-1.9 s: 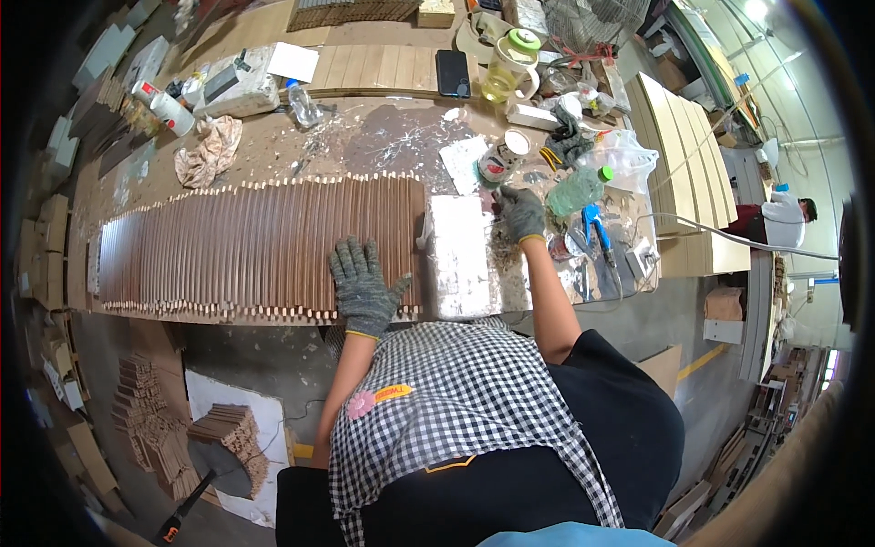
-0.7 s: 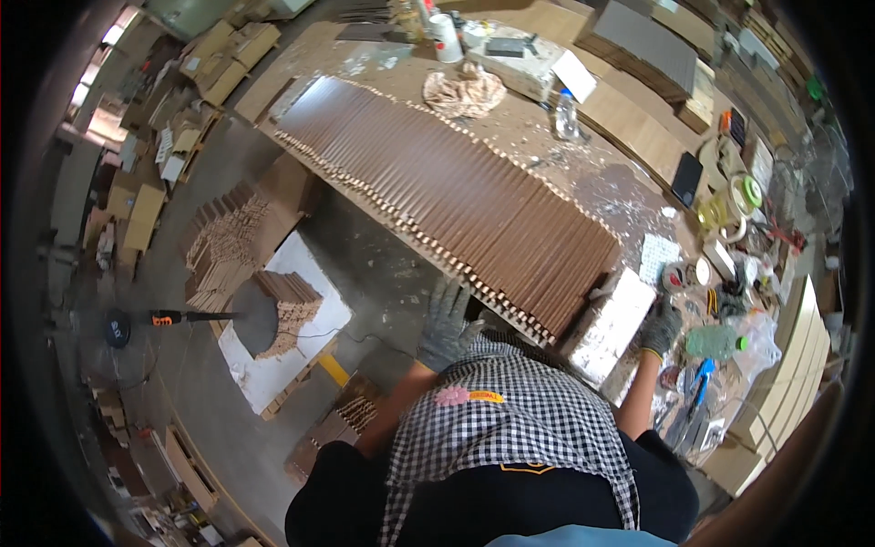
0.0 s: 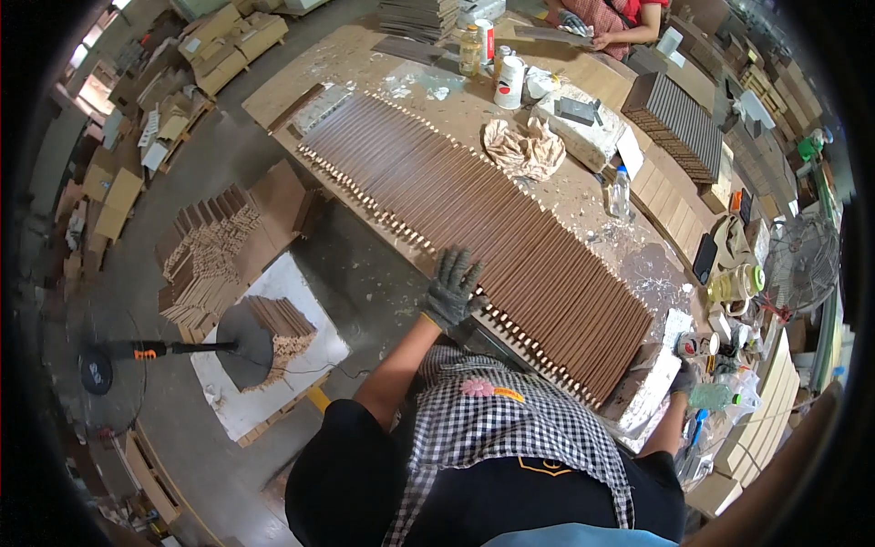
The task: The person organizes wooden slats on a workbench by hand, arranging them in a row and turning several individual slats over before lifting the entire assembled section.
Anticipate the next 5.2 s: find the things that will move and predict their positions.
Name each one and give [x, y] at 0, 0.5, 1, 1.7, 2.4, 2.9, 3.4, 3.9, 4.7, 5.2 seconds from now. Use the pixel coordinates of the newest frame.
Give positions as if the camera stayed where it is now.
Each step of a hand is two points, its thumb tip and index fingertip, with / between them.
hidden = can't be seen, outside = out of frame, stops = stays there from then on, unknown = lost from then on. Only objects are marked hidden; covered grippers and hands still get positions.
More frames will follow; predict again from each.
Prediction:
small brown sanding block: hidden [644, 340] [557, 214] [434, 178] [403, 137] [338, 155] [337, 159] [350, 153] [373, 129] [396, 112]
left hand: [485, 296]/[476, 257] [491, 309]/[502, 272] [411, 288]/[396, 259] [321, 156]/[302, 153] [310, 157]/[300, 155] [301, 168]/[297, 166] [308, 164]/[301, 163] stops
right hand: [683, 363]/[684, 359] [662, 344]/[655, 336] [562, 218]/[560, 211] [443, 180]/[427, 173] [414, 136]/[409, 135] [345, 164]/[342, 153] [344, 171]/[338, 158] [356, 164]/[350, 152] [375, 136]/[372, 129] [393, 115]/[400, 112]

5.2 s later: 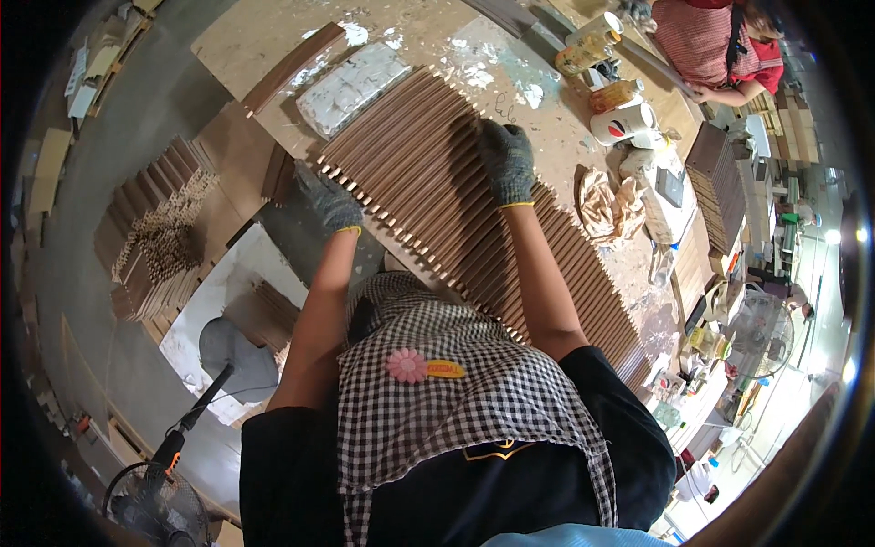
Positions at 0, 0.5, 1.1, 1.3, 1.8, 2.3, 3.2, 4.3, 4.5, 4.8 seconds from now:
small brown sanding block: [481, 124] [470, 146] [456, 174] [510, 124] [390, 240] [409, 212] [505, 152] [533, 141] [464, 219] [510, 182]
right hand: [478, 130]/[484, 124] [534, 96]/[533, 96] [463, 190]/[461, 175] [512, 134]/[515, 124] [397, 263]/[389, 242] [415, 231]/[410, 211] [499, 161]/[500, 156] [533, 149]/[533, 138] [464, 240]/[461, 217] [509, 193]/[507, 182]

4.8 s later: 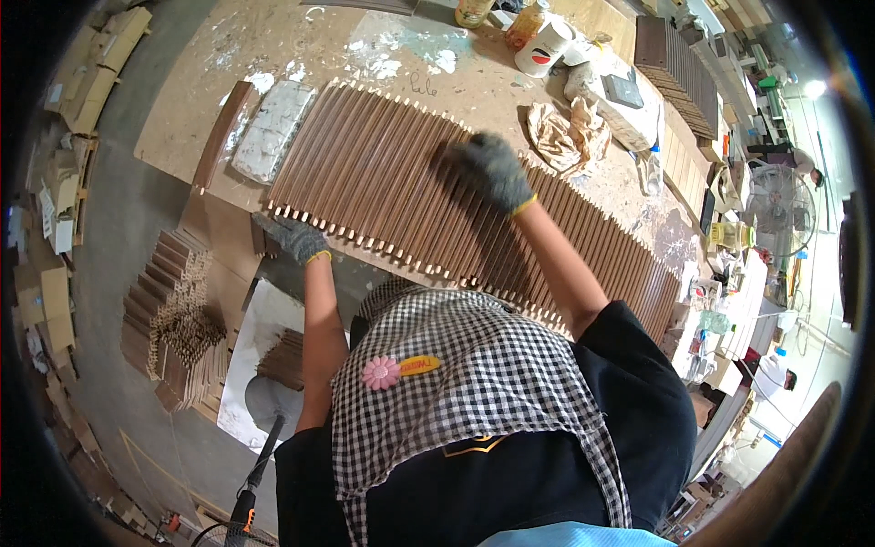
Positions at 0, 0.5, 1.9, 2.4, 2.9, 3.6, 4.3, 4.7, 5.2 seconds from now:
small brown sanding block: [455, 149] [426, 219] [471, 145] [447, 230] [509, 117] [475, 245] [494, 227] [509, 211] [533, 156]
left hand: [272, 217]/[261, 212] [275, 215]/[259, 208] [275, 216]/[255, 213] [262, 236]/[254, 215] [282, 209]/[264, 203] [294, 185]/[281, 179] [273, 220]/[256, 211] [275, 216]/[254, 209] [280, 220]/[261, 206]
right hand: [458, 160]/[452, 151] [435, 235]/[420, 225] [470, 159]/[467, 147] [455, 253]/[449, 229] [512, 125]/[512, 115] [477, 264]/[471, 244] [499, 245]/[489, 228] [514, 224]/[506, 207] [532, 166]/[531, 152]

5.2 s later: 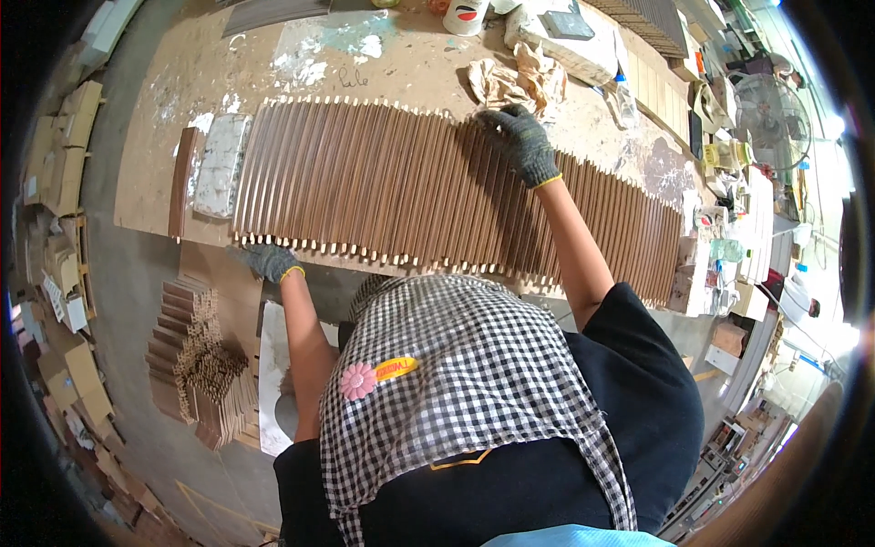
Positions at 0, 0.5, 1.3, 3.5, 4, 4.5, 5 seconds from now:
small brown sanding block: [484, 118] [459, 235] [288, 186] [364, 183] [322, 162] [283, 141] [266, 212]
left hand: [264, 239]/[243, 231] [262, 227]/[247, 222] [261, 232]/[253, 236] [267, 222]/[258, 217] [293, 201]/[278, 210] [259, 250]/[261, 244] [273, 230]/[261, 236]
right hand: [485, 129]/[481, 114] [461, 245]/[459, 232] [296, 198]/[285, 187] [373, 187]/[364, 193] [330, 167]/[328, 147] [290, 152]/[279, 141] [279, 225]/[261, 214]

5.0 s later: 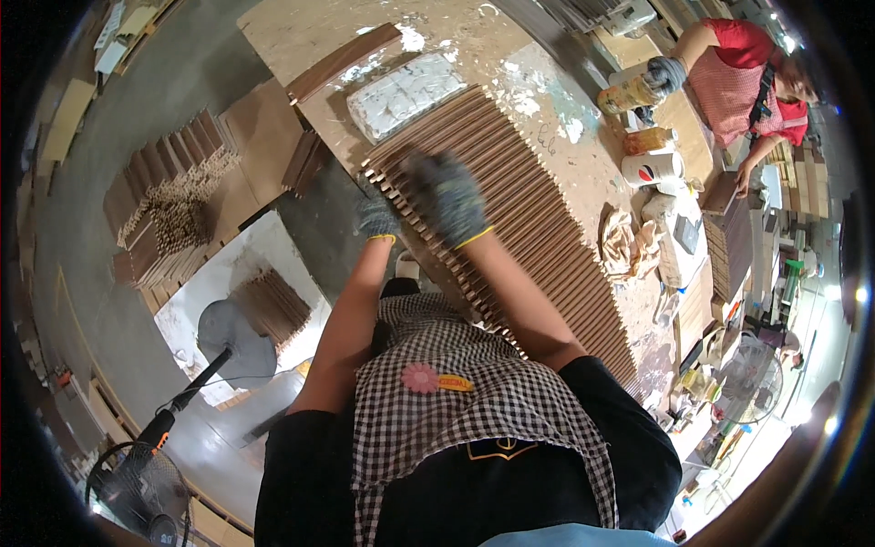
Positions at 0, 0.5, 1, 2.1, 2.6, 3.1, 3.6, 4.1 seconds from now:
small brown sanding block: [414, 161] [487, 118] [418, 164] [515, 126] [489, 131] [508, 143] [380, 148] [449, 99]
left hand: [373, 177]/[352, 170] [372, 178]/[355, 178] [356, 189]/[338, 183] [362, 173]/[343, 170] [369, 179]/[350, 176] [353, 188]/[337, 177] [355, 175]/[355, 168] [371, 180]/[353, 180]
right hand: [414, 181]/[409, 158] [479, 128]/[481, 116] [421, 188]/[411, 168] [516, 138]/[515, 125] [490, 143]/[489, 133] [504, 161]/[502, 146] [390, 172]/[379, 151] [447, 118]/[444, 101]

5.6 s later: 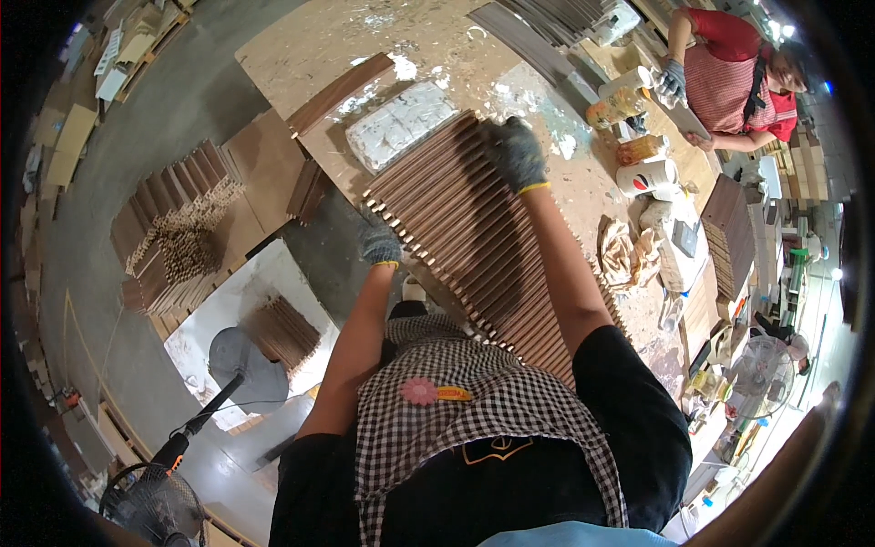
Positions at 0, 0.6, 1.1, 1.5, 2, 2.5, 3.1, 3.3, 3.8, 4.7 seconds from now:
small brown sanding block: [488, 127] [484, 124] [426, 171] [435, 199] [412, 184] [440, 145] [480, 117] [476, 123] [506, 106] [436, 194]
left hand: [376, 202]/[355, 203] [377, 200]/[357, 202] [382, 213]/[365, 201] [383, 207]/[361, 199] [384, 211]/[372, 198] [387, 220]/[368, 205] [380, 205]/[372, 205] [377, 208]/[367, 209] [385, 205]/[371, 204] [379, 197]/[363, 189]
right hand: [489, 142]/[484, 128] [488, 140]/[483, 126] [428, 189]/[429, 169] [440, 211]/[425, 194] [421, 189]/[416, 176] [426, 166]/[418, 145] [477, 121]/[477, 112] [470, 124]/[470, 115] [497, 108]/[503, 105] [422, 210]/[414, 196]

